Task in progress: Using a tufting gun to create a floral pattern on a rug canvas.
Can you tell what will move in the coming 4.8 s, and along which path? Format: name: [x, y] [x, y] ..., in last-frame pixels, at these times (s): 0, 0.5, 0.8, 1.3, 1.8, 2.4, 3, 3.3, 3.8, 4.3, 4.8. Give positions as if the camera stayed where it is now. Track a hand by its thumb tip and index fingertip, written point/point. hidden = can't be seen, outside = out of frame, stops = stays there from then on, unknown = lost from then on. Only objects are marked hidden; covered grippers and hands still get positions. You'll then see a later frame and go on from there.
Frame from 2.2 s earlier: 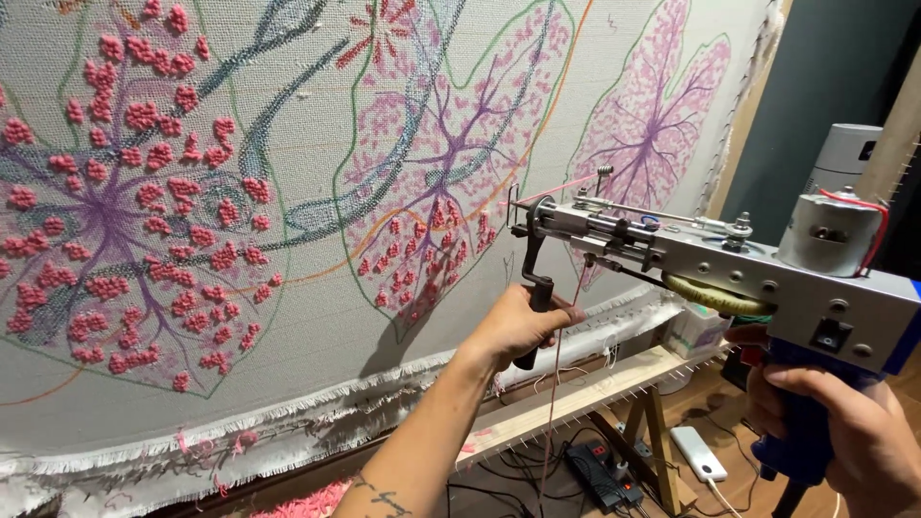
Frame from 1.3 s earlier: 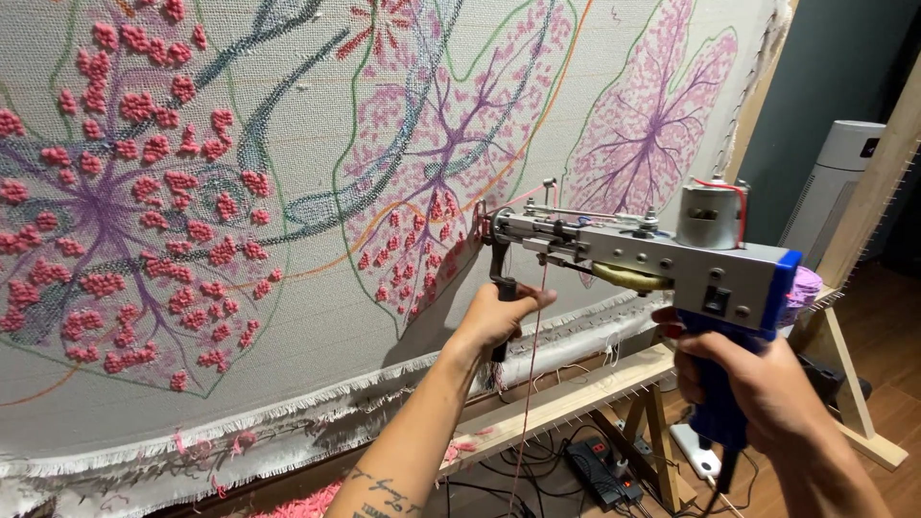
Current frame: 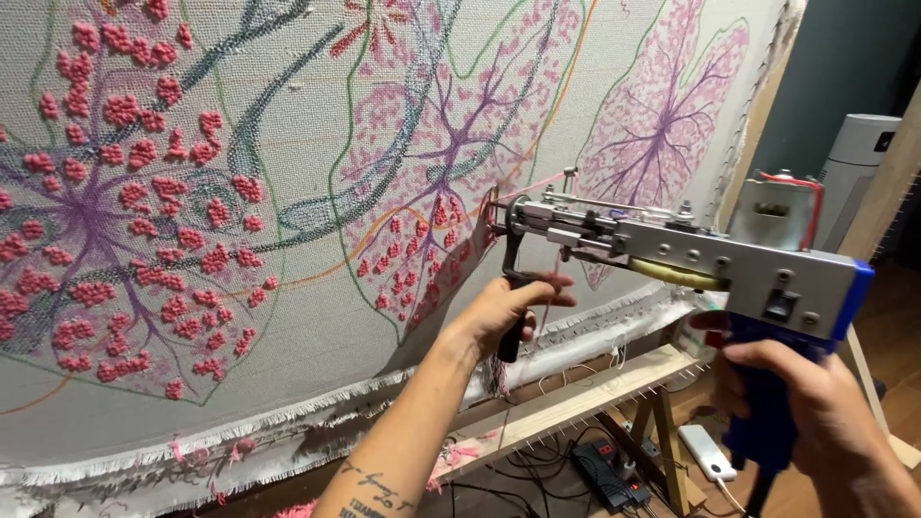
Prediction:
silver and blue tufting gun: [708, 262] [753, 285] [722, 276] [668, 260] [622, 260] [653, 259] [746, 302] [753, 307] [775, 311] [801, 317] [824, 322]
pink yarn strand: [544, 325] [568, 362] [560, 356] [540, 336] [521, 293] [543, 304] [603, 331] [605, 329] [621, 336] [656, 319] [676, 324]
left hand: [551, 288]/[567, 285] [581, 323]/[588, 327] [586, 321]/[575, 326] [560, 294]/[556, 295] [529, 277]/[520, 277] [539, 271]/[537, 266] [593, 293]/[578, 287] [593, 297]/[588, 294] [620, 306]/[633, 305] [581, 254]/[547, 246] [501, 221]/[490, 222]
right hand: [735, 349]/[718, 348] [787, 379]/[757, 364] [753, 365]/[740, 363] [687, 343]/[686, 346] [629, 337]/[618, 329] [669, 343]/[654, 338] [763, 391]/[737, 372] [756, 391]/[724, 370] [761, 398]/[720, 378] [815, 404]/[769, 384] [833, 410]/[780, 383]

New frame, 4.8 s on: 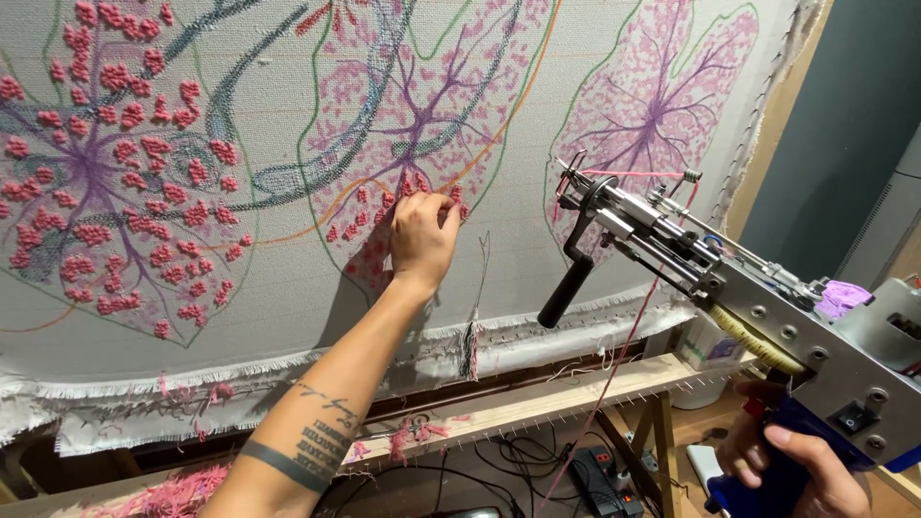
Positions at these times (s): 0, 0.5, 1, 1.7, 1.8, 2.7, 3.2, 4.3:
silver and blue tufting gun: [789, 337] [793, 342] [778, 338] [783, 342] [788, 343] [779, 338] [774, 337] [717, 338]
pink yarn strand: [636, 325] [633, 329] [620, 333] [624, 332] [626, 333] [622, 334] [617, 333] [578, 338]
left hand: [458, 206]/[449, 207] [466, 218]/[446, 211] [466, 234]/[458, 237] [459, 217]/[450, 219] [466, 233]/[459, 235] [478, 230]/[463, 218] [455, 193]/[452, 188] [540, 319]/[543, 296]
right hand: [779, 430]/[739, 398] [779, 431]/[739, 402] [768, 434]/[728, 403] [773, 438]/[733, 416] [775, 434]/[736, 412] [772, 429]/[750, 429] [766, 433]/[725, 406] [724, 424]/[686, 395]

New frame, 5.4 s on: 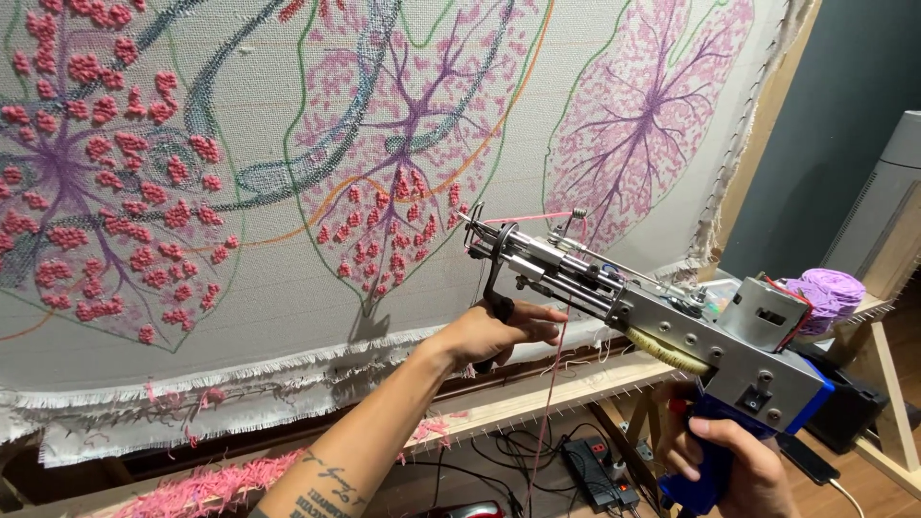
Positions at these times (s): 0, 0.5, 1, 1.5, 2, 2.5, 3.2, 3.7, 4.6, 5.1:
silver and blue tufting gun: [698, 342] [699, 342] [676, 303] [651, 289] [587, 267] [583, 257] [703, 313] [774, 320] [737, 324] [700, 298]
pink yarn strand: [555, 367] [539, 374] [533, 324] [512, 321] [489, 304] [495, 286] [503, 349] [584, 330] [561, 328] [535, 336]
left hand: [546, 339]/[562, 322] [548, 327]/[553, 323] [494, 287]/[506, 298] [485, 284]/[499, 296] [464, 256]/[474, 273] [463, 248]/[473, 268] [527, 300]/[550, 309] [481, 223]/[501, 250] [458, 199]/[453, 196] [537, 303]/[534, 288]
right hand: [702, 422]/[685, 399] [711, 427]/[674, 399] [692, 389]/[683, 391] [660, 377]/[656, 376] [588, 350]/[587, 356] [576, 335]/[567, 326] [717, 420]/[706, 392] [764, 434]/[730, 402] [740, 433]/[722, 411] [704, 405]/[695, 386]

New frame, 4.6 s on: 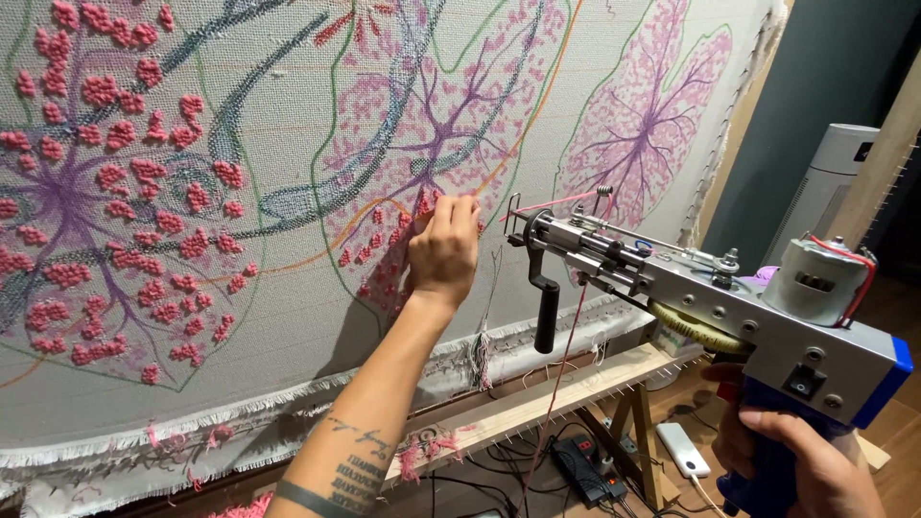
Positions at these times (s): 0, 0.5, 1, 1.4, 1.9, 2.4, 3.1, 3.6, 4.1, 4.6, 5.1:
silver and blue tufting gun: [734, 317] [709, 296] [695, 296] [708, 290] [697, 290] [691, 289] [631, 241] [650, 228] [674, 239] [737, 289] [604, 365]
pink yarn strand: [571, 331] [555, 341] [544, 351] [551, 348] [545, 350] [547, 344] [510, 318] [517, 320] [527, 312] [500, 433] [500, 433]
left hand: [475, 212]/[469, 209] [555, 309]/[545, 294] [565, 319]/[564, 326] [566, 311]/[570, 317] [560, 324]/[560, 330] [566, 310]/[565, 311] [537, 270]/[528, 268] [550, 259]/[543, 256] [553, 267]/[553, 269] [572, 276]/[559, 314] [472, 318]/[469, 342]
right hand: [750, 413]/[726, 394] [724, 392]/[708, 375] [712, 391]/[691, 372] [726, 385]/[698, 362] [715, 386]/[690, 365] [709, 379]/[687, 366] [636, 318]/[622, 318] [647, 310]/[634, 304] [683, 325]/[663, 316] [797, 342]/[713, 347] [687, 469]/[678, 436]

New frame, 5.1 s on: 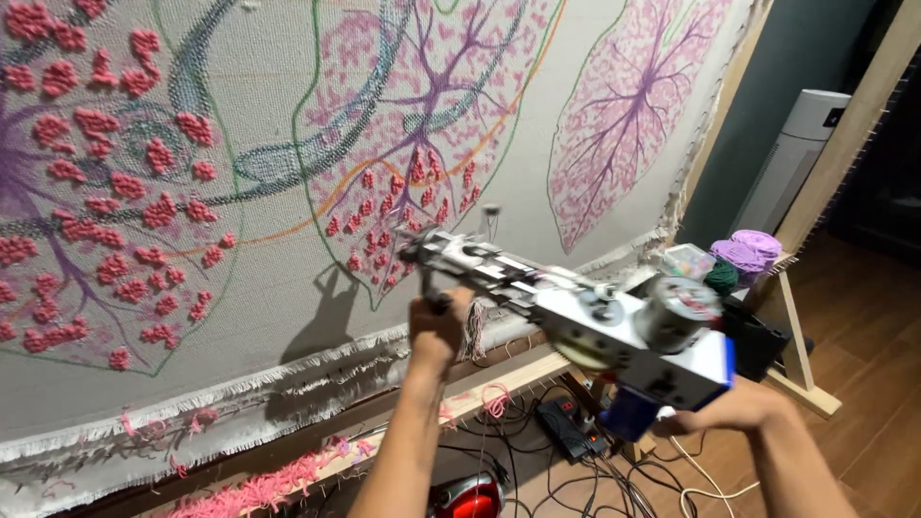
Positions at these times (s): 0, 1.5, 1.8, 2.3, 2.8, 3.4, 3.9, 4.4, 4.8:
silver and blue tufting gun: [597, 334] [557, 397] [545, 387] [543, 381] [559, 430] [511, 452] [537, 339] [527, 287] [525, 300]
pink yarn strand: [495, 401] [611, 233] [762, 236] [870, 243] [614, 326] [511, 290] [544, 422] stops
left hand: [464, 291]/[461, 316] [430, 328]/[424, 339] [423, 322]/[419, 340] [428, 322]/[427, 345] [444, 337]/[434, 359] [431, 329]/[433, 359] [408, 315]/[409, 335] [411, 310]/[412, 336] [399, 319]/[409, 333]
right hand: [676, 430]/[665, 400] [662, 171]/[646, 141] [808, 172]/[794, 181] [877, 212]/[861, 225] [576, 255]/[568, 270] [558, 283]/[538, 287] [669, 283]/[627, 289] [604, 325]/[580, 304] [586, 364]/[573, 333]

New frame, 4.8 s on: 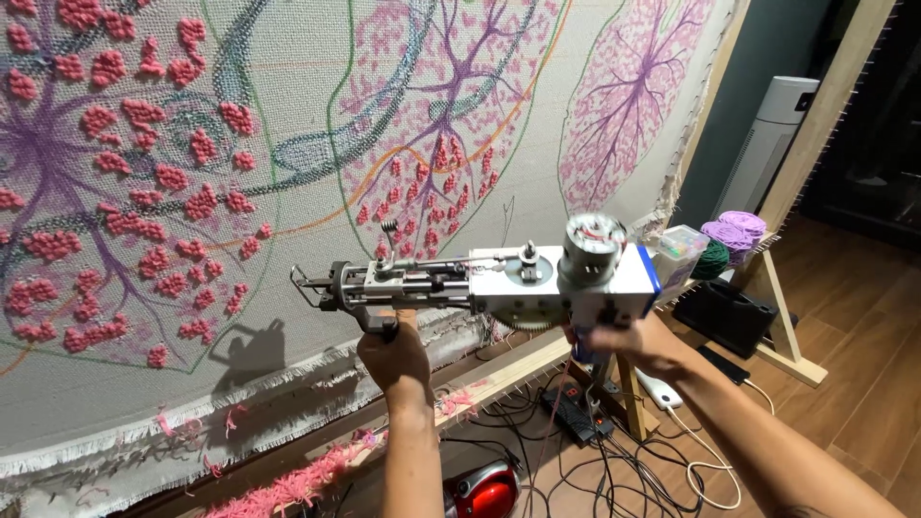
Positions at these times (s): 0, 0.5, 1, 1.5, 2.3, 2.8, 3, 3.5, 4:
silver and blue tufting gun: [525, 285] [537, 325] [560, 367] [556, 369] [538, 415] [545, 388] [551, 372] [555, 357] [552, 361]
pink yarn strand: [558, 396] [554, 411] [543, 429] [542, 426] [615, 319] [603, 318] [579, 245] [611, 222] [737, 163]
left hand: [400, 312]/[411, 324] [403, 315]/[407, 313] [415, 296]/[419, 335] [417, 298]/[423, 334] [416, 314]/[419, 336] [415, 315]/[419, 322] [420, 307]/[420, 319] [435, 268]/[438, 280] [430, 273]/[430, 290]
right hand: [590, 342]/[573, 314] [589, 383]/[573, 359] [602, 402]/[586, 376] [611, 411]/[584, 373] [594, 242]/[570, 234] [584, 240]/[578, 253] [604, 229]/[594, 238] [629, 225]/[617, 230] [747, 170]/[742, 172]

